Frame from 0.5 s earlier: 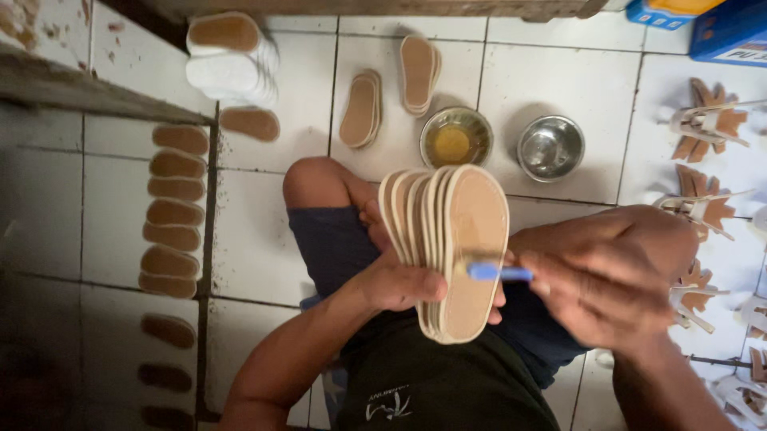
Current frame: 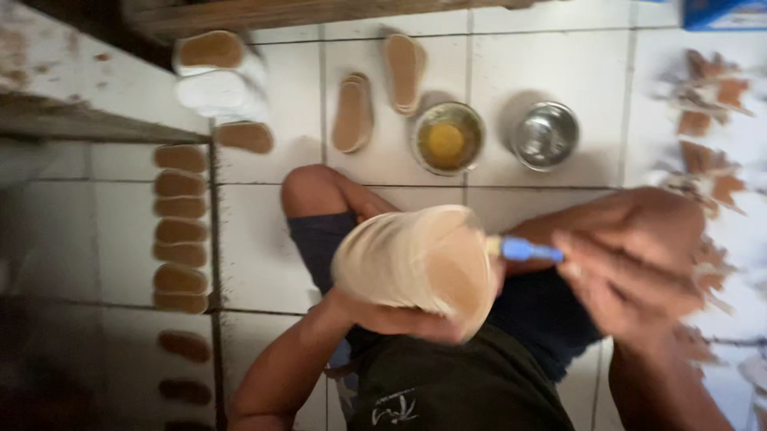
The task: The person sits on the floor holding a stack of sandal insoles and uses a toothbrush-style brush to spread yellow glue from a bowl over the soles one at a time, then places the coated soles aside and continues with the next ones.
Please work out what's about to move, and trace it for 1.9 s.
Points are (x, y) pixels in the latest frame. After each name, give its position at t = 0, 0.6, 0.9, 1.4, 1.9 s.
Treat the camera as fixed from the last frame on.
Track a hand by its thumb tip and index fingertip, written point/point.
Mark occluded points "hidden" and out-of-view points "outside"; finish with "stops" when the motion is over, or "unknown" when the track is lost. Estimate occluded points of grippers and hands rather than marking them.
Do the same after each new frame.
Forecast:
stack of tan sandal insoles: (419, 269) (416, 292) (428, 280) (454, 261) (464, 257)
blue toothbrush: (527, 250) (509, 239) (461, 320) (499, 268) (506, 276)
left hand: (459, 333)/(484, 264) (484, 279)/(424, 251) (479, 316)/(489, 242) (468, 314)/(508, 252) (459, 320)/(500, 277)
right hand: (560, 276)/(563, 281) (540, 262)/(545, 240) (512, 312)/(501, 317) (539, 278)/(529, 294) (551, 277)/(548, 266)

